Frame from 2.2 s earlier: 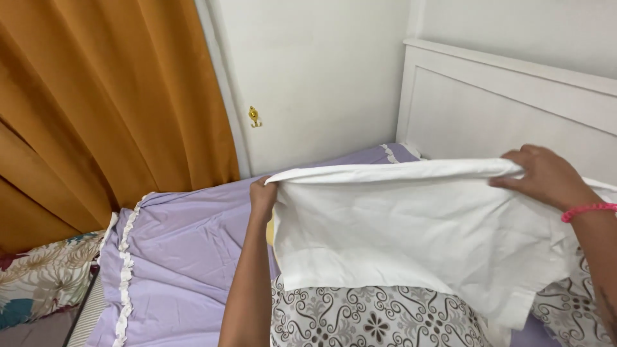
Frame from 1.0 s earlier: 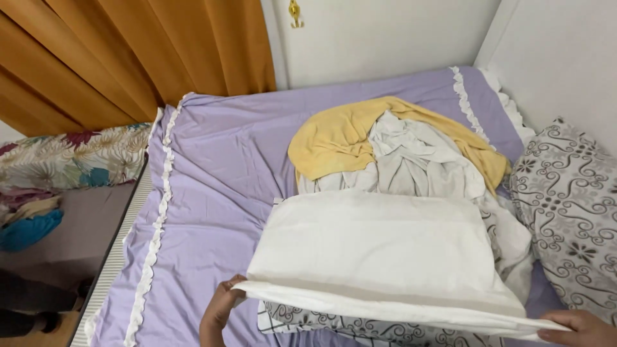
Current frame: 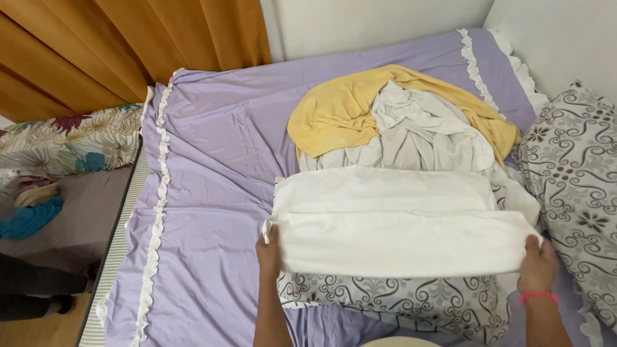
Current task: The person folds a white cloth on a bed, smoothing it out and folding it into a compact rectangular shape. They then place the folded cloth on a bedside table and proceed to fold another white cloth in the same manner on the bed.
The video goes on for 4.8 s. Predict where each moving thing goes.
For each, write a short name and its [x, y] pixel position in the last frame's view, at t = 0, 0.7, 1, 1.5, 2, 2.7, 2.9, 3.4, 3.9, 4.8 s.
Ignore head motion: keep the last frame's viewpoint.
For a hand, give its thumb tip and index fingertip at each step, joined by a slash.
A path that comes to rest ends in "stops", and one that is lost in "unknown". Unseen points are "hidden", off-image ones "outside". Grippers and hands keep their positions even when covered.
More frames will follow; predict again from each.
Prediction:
white folded cloth: [395, 226] [387, 228] [383, 230] [381, 229] [386, 227] [377, 231] [379, 233] [381, 233] [387, 236] [386, 232]
left hand: [274, 227]/[275, 227] [263, 240]/[265, 242] [261, 243]/[257, 246] [300, 238]/[301, 225] [315, 231]/[316, 218] [334, 245]/[319, 225] [319, 241]/[300, 225] [338, 248]/[327, 227] [280, 249]/[278, 254] [331, 243]/[324, 231]
right hand: [527, 237]/[524, 236] [511, 247]/[511, 249] [526, 254]/[519, 256] [455, 236]/[452, 223] [458, 232]/[461, 225] [449, 259]/[462, 237] [472, 256]/[492, 247] [394, 251]/[399, 225] [455, 242]/[466, 226] [403, 243]/[417, 219]

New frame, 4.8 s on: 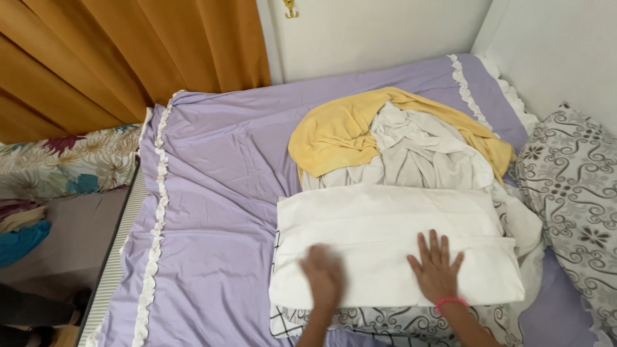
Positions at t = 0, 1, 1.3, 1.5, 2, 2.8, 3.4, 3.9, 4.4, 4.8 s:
white folded cloth: [390, 247] [388, 260] [385, 255] [385, 254] [386, 257] [387, 255] [392, 257] [392, 272] stops
left hand: [335, 260]/[327, 247] [352, 242]/[337, 222] [360, 234]/[352, 215] [341, 231]/[332, 213] [315, 224]/[302, 215] [311, 213]/[304, 208] [350, 219]/[347, 212] [298, 253]/[306, 238] [288, 306]/[292, 282] [278, 311]/[279, 294]
right hand: [407, 258]/[420, 232] [403, 242]/[410, 220] [394, 241]/[398, 220] [426, 236]/[432, 219] [437, 221]/[448, 205] [460, 223]/[469, 215] [378, 221]/[375, 209] [464, 253]/[456, 240] [489, 306]/[481, 286] [495, 318]/[485, 291]

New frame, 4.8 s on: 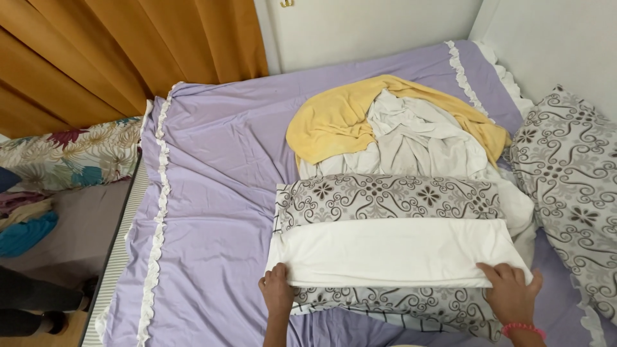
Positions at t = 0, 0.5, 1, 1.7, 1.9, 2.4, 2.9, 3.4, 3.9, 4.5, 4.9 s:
white folded cloth: [395, 253] [399, 252] [400, 234] [394, 238] [389, 240] [389, 237] [389, 234] [379, 243] [403, 238] [399, 236] [402, 233]
left hand: [284, 284]/[284, 268] [331, 226]/[327, 216] [336, 200]/[328, 203] [413, 229]/[405, 209] [412, 228]/[402, 209] [405, 223]/[397, 204] [365, 214]/[359, 195] [316, 219]/[303, 208] [388, 222]/[373, 202] [361, 222]/[347, 206] [295, 219]/[291, 228]
right hand: [491, 291]/[482, 267] [483, 238]/[472, 212] [476, 211]/[477, 200] [478, 207]/[487, 208] [467, 208]/[476, 210] [443, 207]/[456, 196] [425, 220]/[433, 202] [464, 227]/[484, 224] [486, 217]/[511, 209] [424, 215]/[441, 195] [371, 235]/[374, 210]

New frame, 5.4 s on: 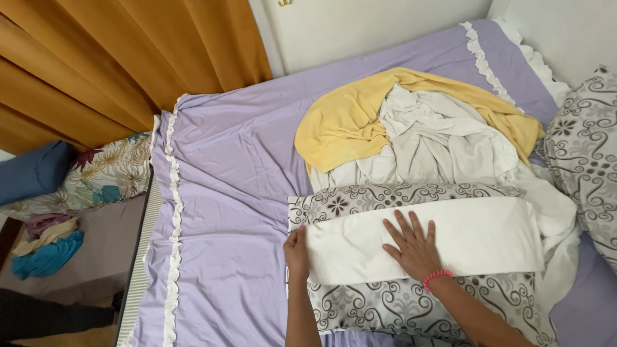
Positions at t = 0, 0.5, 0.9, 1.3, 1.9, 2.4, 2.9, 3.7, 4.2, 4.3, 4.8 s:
white folded cloth: [420, 242] [420, 239] [419, 239] [421, 237] [426, 237] [426, 238] [429, 238] [426, 246] [420, 254] [421, 257] [425, 259]
left hand: [302, 227]/[309, 232] [310, 234]/[314, 233] [309, 229]/[311, 234] [311, 237]/[313, 245] [313, 244]/[312, 250] [403, 250]/[388, 226] [335, 250]/[316, 239] [372, 230]/[360, 212] [339, 238]/[327, 223] [333, 242]/[321, 228] [302, 255]/[288, 250]
right hand: [384, 247]/[386, 221] [386, 247]/[387, 220] [385, 247]/[386, 220] [387, 246]/[387, 219] [390, 245]/[390, 219] [394, 248]/[392, 218] [432, 239]/[436, 212] [411, 239]/[413, 215] [459, 231]/[468, 213] [467, 232]/[476, 215] [496, 231]/[515, 215]

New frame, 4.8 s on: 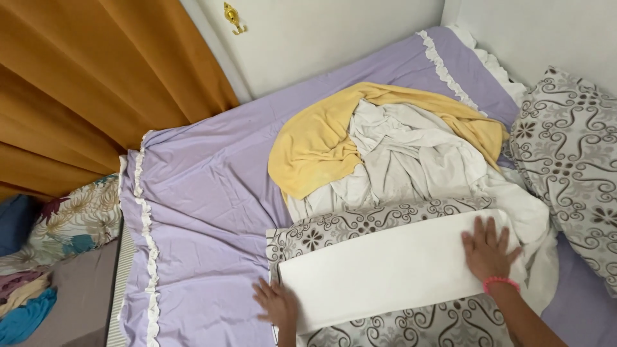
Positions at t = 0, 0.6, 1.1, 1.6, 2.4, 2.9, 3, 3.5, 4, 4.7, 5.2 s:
white folded cloth: [397, 268] [395, 264] [395, 261] [401, 266] [389, 187] [382, 247] [378, 249] [377, 260] [374, 260] stops
left hand: [277, 279]/[263, 276] [345, 252]/[332, 235] [329, 253]/[317, 236] [322, 260]/[313, 248] [249, 211]/[252, 203] [313, 252]/[303, 236] [351, 249]/[340, 230] [396, 263]/[384, 239] [388, 244]/[380, 226] [383, 234]/[379, 233] [400, 237]/[386, 221]
right hand: [460, 232]/[476, 214] [379, 264]/[379, 237] [408, 248]/[413, 223] [439, 231]/[436, 206] [479, 215]/[477, 199] [464, 264]/[464, 252] [476, 250]/[479, 239] [489, 243]/[501, 245] [492, 242]/[491, 241] [496, 234]/[502, 237] [493, 278]/[498, 281]

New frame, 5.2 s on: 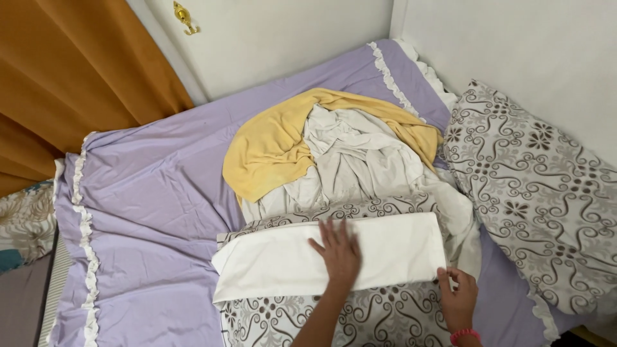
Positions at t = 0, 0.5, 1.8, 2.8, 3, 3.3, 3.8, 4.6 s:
white folded cloth: [332, 256] [334, 255] [342, 256] [341, 256] [343, 260] [344, 263] [341, 263] [343, 256]
left hand: [357, 235]/[344, 220] [382, 253]/[374, 231] [334, 231]/[321, 214] [311, 225]/[309, 225] [321, 228]/[317, 220] [340, 245]/[332, 226] [315, 239]/[304, 223] [340, 247]/[327, 226]
right hand: [441, 270]/[445, 272] [454, 269]/[455, 270] [446, 232]/[448, 235] [366, 223]/[364, 219] [361, 226]/[364, 217] [348, 252]/[349, 231] [382, 243]/[389, 222] [347, 246]/[352, 220]

